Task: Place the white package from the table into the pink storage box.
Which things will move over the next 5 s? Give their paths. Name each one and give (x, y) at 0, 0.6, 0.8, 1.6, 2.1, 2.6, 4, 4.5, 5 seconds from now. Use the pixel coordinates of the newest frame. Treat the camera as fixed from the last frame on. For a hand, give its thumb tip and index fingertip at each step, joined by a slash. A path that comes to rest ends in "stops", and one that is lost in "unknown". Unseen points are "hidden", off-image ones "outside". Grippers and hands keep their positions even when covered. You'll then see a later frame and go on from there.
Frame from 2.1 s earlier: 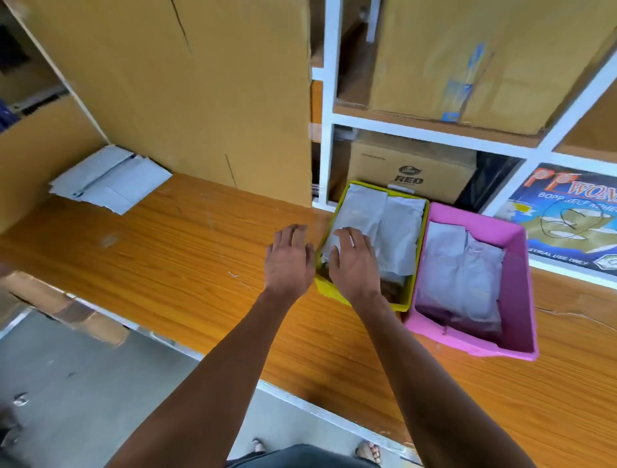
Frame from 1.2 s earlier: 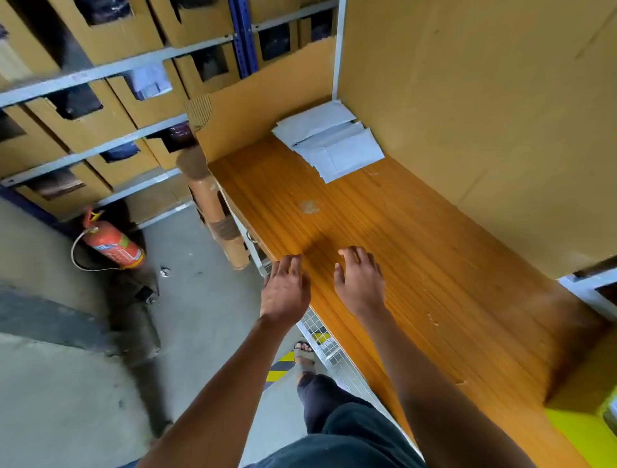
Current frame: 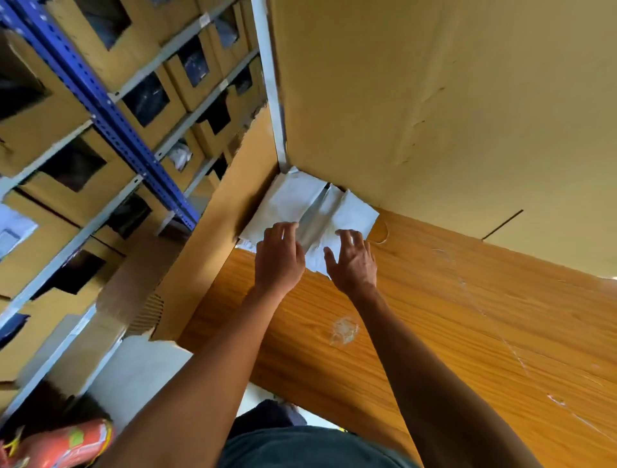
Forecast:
white plastic package: (286, 208) (288, 211) (290, 211) (281, 213) (285, 213) (297, 218) (470, 356) outside outside
white plastic package: (345, 229) (345, 235) (342, 233) (328, 232) (338, 235) (361, 246) (566, 435) outside outside
left hand: (298, 242)/(296, 228) (308, 214)/(307, 188) (308, 210)/(309, 188) (297, 208)/(298, 186) (301, 209)/(301, 189) (311, 213)/(314, 191) (501, 368)/(524, 341) outside outside
right hand: (326, 250)/(338, 235) (323, 219)/(345, 200) (321, 219)/(341, 197) (306, 222)/(326, 196) (317, 227)/(335, 197) (338, 237)/(355, 208) (548, 414)/(600, 382) outside outside

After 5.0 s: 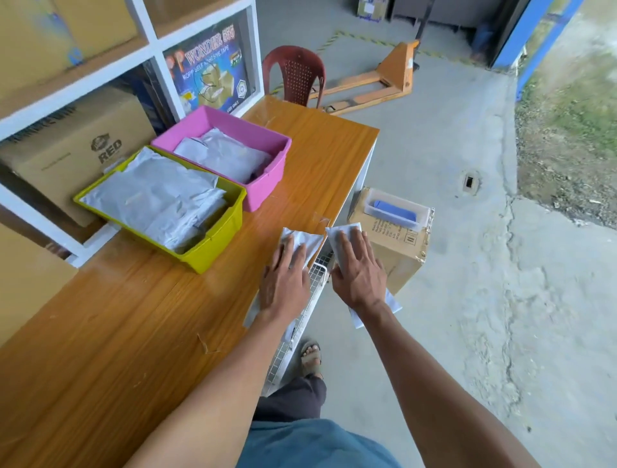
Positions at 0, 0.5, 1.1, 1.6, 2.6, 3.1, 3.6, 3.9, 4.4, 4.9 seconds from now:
white plastic package: (287, 280) (316, 177) (252, 132) (223, 140) (218, 155) stops
white plastic package: (361, 274) (369, 177) (285, 112) (245, 118) (236, 148) (235, 147) (234, 152) (234, 153) (235, 142) (235, 142)
left hand: (306, 271)/(304, 248) (328, 169)/(322, 149) (251, 121)/(233, 106) (216, 127)/(195, 122) (215, 141)/(193, 139) (216, 146)/(192, 147) (214, 152)/(194, 144) (215, 153)/(196, 145) (215, 143)/(195, 137) (209, 155)/(191, 151)
right hand: (340, 273)/(339, 236) (352, 175)/(350, 144) (260, 111)/(257, 89) (224, 123)/(212, 103) (222, 148)/(210, 139) (221, 145)/(209, 133) (218, 156)/(206, 139) (220, 158)/(206, 141) (220, 139)/(207, 134) (217, 149)/(204, 140)

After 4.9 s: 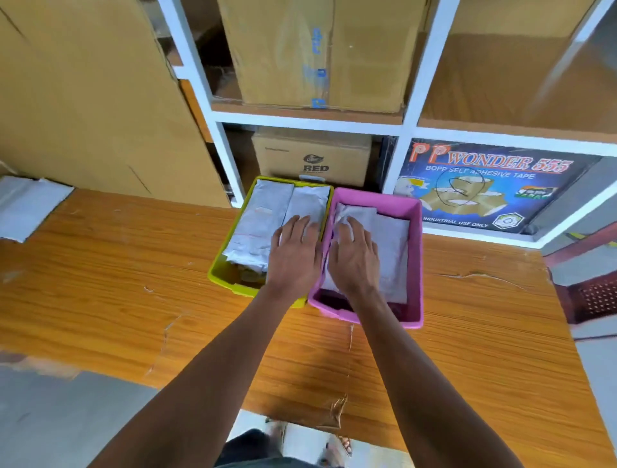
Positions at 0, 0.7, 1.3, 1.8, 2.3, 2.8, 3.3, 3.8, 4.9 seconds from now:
white plastic package: (8, 196) (8, 196) (8, 196) (8, 196) (8, 196) (8, 196) (3, 206) (16, 210) (9, 211)
white plastic package: (35, 207) (35, 207) (35, 207) (35, 207) (35, 207) (35, 207) (34, 210) (40, 216) (54, 227)
left hand: (315, 245)/(313, 227) (105, 330)/(101, 313) outside outside outside outside outside outside outside
right hand: (338, 247)/(341, 229) (147, 327)/(145, 307) (17, 343)/(14, 332) outside outside outside outside/(26, 189) (5, 213)/(33, 194) (20, 218)/(41, 205)

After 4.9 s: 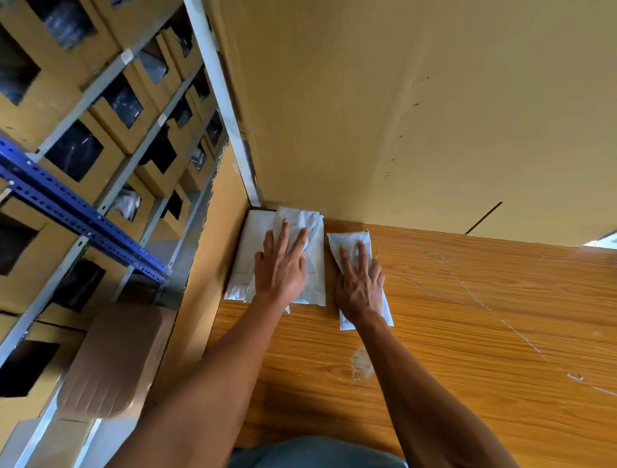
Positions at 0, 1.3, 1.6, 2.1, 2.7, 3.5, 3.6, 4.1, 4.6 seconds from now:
white plastic package: (287, 259) (467, 382) (596, 455) outside outside outside outside outside outside
white plastic package: (359, 280) (572, 426) outside outside outside outside outside outside outside
left hand: (302, 255)/(304, 226) (497, 389)/(504, 347) outside outside outside outside outside outside outside
right hand: (341, 276)/(345, 252) (555, 417)/(567, 368) outside outside outside outside outside outside outside

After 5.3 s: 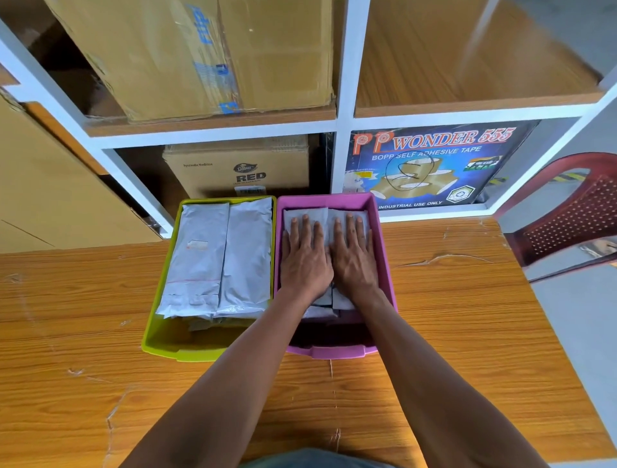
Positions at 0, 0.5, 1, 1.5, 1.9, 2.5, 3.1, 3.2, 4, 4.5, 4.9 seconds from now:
left hand: (326, 247)/(315, 219) (327, 250)/(320, 222) (327, 251)/(321, 226) (327, 253)/(320, 228) (322, 244)/(313, 221) (176, 322)/(167, 301) outside outside outside outside outside
right hand: (331, 246)/(341, 219) (331, 249)/(339, 225) (331, 252)/(338, 225) (329, 253)/(338, 224) (332, 252)/(330, 234) (206, 315)/(205, 292) outside outside outside outside outside

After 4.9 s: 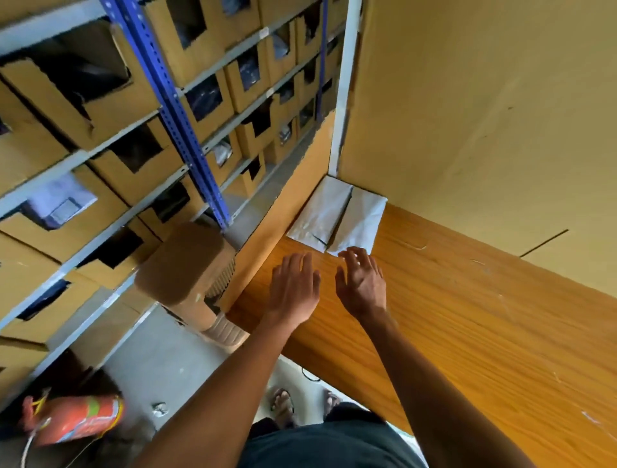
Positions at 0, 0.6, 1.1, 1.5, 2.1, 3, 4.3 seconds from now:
white plastic package: (320, 212) (320, 212) (326, 220) (327, 225) (328, 226) (345, 253) outside
white plastic package: (359, 222) (359, 222) (371, 231) (374, 232) (376, 236) (415, 276) outside
left hand: (318, 271)/(309, 257) (335, 219)/(329, 204) (343, 221)/(335, 206) (349, 232)/(348, 207) (345, 225)/(352, 209) (365, 255)/(377, 231) outside
right hand: (341, 271)/(342, 256) (344, 226)/(350, 213) (359, 235)/(366, 220) (354, 231)/(368, 209) (361, 233)/(367, 213) (398, 275)/(409, 245) outside

